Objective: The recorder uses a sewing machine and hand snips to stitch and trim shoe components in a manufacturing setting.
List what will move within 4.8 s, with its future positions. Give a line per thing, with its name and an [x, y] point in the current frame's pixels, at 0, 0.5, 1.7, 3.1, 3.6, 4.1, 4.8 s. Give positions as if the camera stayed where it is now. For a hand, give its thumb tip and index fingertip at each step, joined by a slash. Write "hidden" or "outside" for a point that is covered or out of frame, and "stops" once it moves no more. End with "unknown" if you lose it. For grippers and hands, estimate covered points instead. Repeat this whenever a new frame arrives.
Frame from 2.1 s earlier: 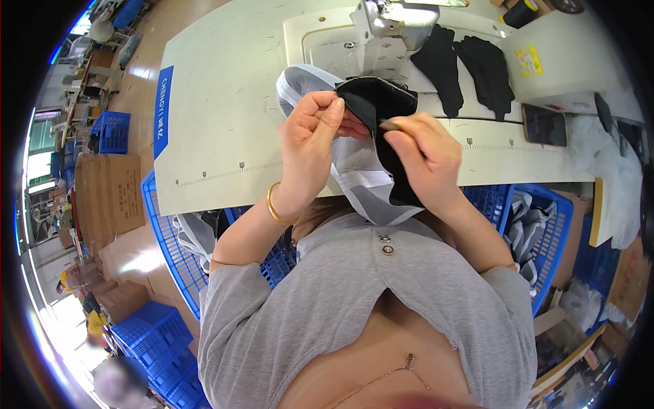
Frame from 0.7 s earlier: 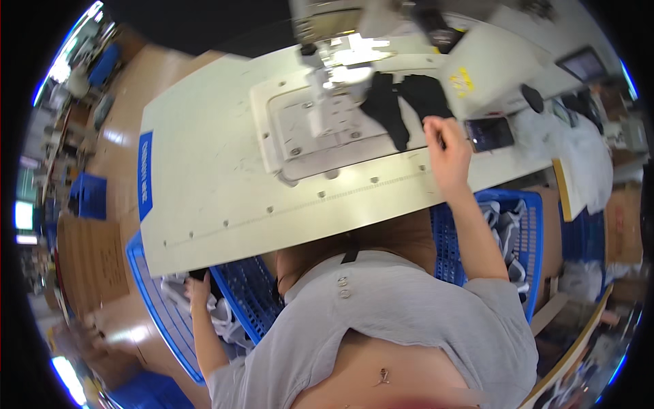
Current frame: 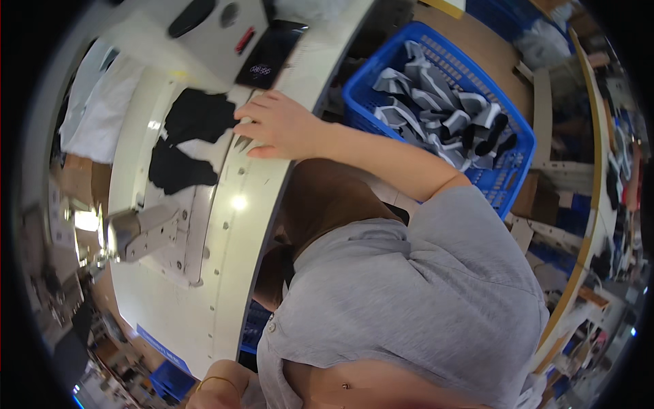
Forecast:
metal thread snips: [244, 140] [254, 123] stops
blue plastic basket: [439, 118] [439, 118] [439, 118] [439, 131] stops
stack of grey, white and black shoe uppers: [472, 125] [472, 125] [472, 126] [466, 147] [459, 143] [412, 129] [378, 142]
left hand: outside outside [409, 263]/[427, 249] [380, 139]/[386, 120] [375, 180]/[374, 166] [424, 151]/[413, 140] [350, 133]/[341, 128]
right hand: [255, 152]/[243, 133] [429, 157]/[446, 146] [467, 130]/[486, 127] [426, 195]/[433, 190] [454, 159]/[479, 145] [430, 149]/[431, 137] [445, 154]/[444, 148]

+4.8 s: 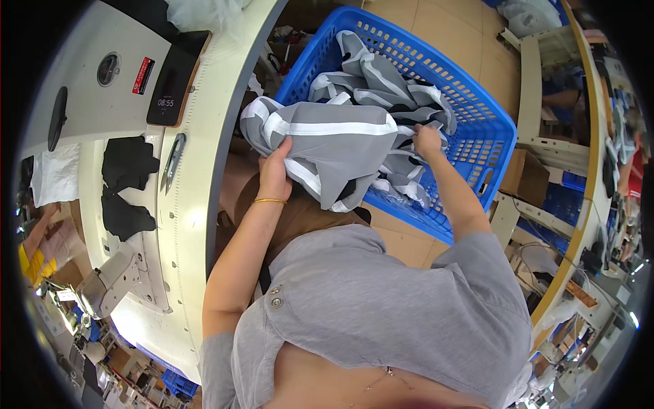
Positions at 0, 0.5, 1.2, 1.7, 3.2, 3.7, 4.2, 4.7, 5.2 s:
stack of grey, white and black shoe uppers: [322, 143] [321, 141] [306, 140] [313, 142] [318, 125] [314, 112] [317, 110] [322, 118] [172, 298]
left hand: [289, 137]/[283, 129] [286, 130]/[288, 121] [279, 123]/[297, 117] [298, 133]/[292, 124] [297, 151]/[309, 133] [308, 120]/[286, 103] [317, 116]/[303, 104] [313, 130]/[303, 114] [186, 314]/[164, 296]
right hand: [417, 136]/[415, 130] [435, 88]/[442, 70] [371, 151]/[354, 127] [351, 140]/[347, 128] [346, 165]/[337, 157] [419, 106]/[422, 99] [505, 80]/[507, 73] [411, 166]/[437, 129] [224, 338]/[187, 339]

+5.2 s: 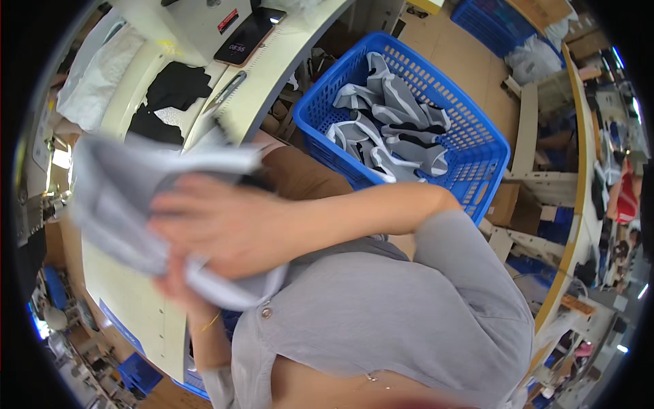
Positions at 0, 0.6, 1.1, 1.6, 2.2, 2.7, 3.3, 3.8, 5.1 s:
stack of grey, white and black shoe uppers: [174, 210] [127, 298] [104, 289] [98, 273] [98, 282] stops
stack of grey and white shoe uppers: hidden hidden [404, 152] [409, 148] [406, 111] [329, 123] [322, 123] [329, 110] [327, 120]
left hand: [175, 249]/[157, 227] [111, 302]/[87, 286] [112, 285]/[96, 274] [90, 266]/[71, 255] [306, 163]/[301, 120] [317, 127]/[299, 114] [317, 126]/[306, 123] [307, 116]/[312, 113] [309, 126]/[291, 119]
right hand: [217, 266]/[176, 244] [222, 279]/[208, 274] [320, 157]/[311, 143] [413, 150]/[409, 131] [421, 111]/[419, 99] [389, 116]/[395, 111] [411, 106]/[406, 98] [335, 147]/[334, 114] [343, 105]/[341, 104]

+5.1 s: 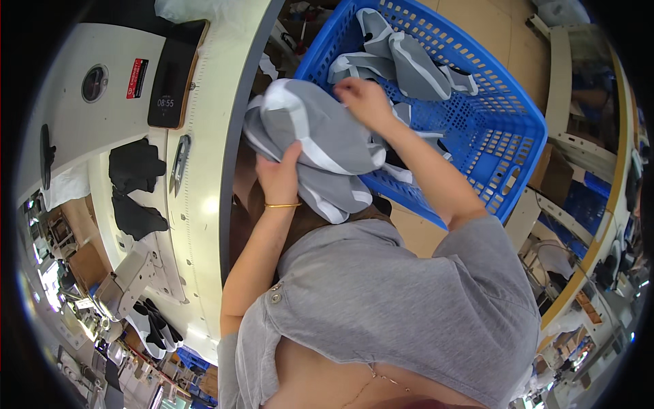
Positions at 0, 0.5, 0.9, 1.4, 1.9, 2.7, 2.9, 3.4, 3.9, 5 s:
stack of grey and white shoe uppers: [312, 148] [321, 148] [323, 134] [324, 135] [305, 149] [345, 170] [344, 169] [414, 140] [412, 138] [345, 165]
left hand: [296, 142]/[275, 130] [288, 146]/[296, 135] [309, 128]/[299, 117] [314, 141]/[308, 120] [283, 149]/[302, 117] [324, 148]/[331, 129] [330, 151]/[334, 130] [336, 137]/[340, 122] [336, 113]/[352, 109] [320, 119]/[343, 115]
right hand: [338, 92]/[336, 88] [409, 80]/[408, 78] [459, 78]/[447, 65] [376, 142]/[369, 101] [322, 194]/[280, 164] [357, 157]/[351, 127] [363, 161]/[356, 135] [438, 85]/[429, 65] [417, 80]/[409, 62] [403, 164]/[367, 143]

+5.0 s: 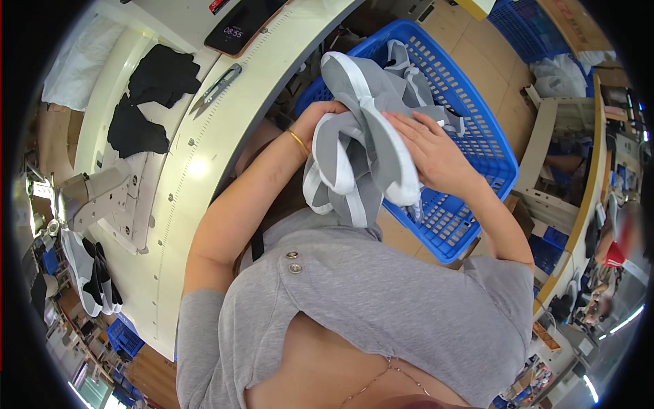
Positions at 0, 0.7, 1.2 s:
stack of grey and white shoe uppers: [363, 143] [360, 148] [403, 142]
left hand: [343, 107]/[362, 111] [345, 122]/[359, 118] [369, 129]/[363, 89]
right hand: [407, 157]/[388, 129] [410, 182]/[389, 130] [448, 104]/[445, 83]

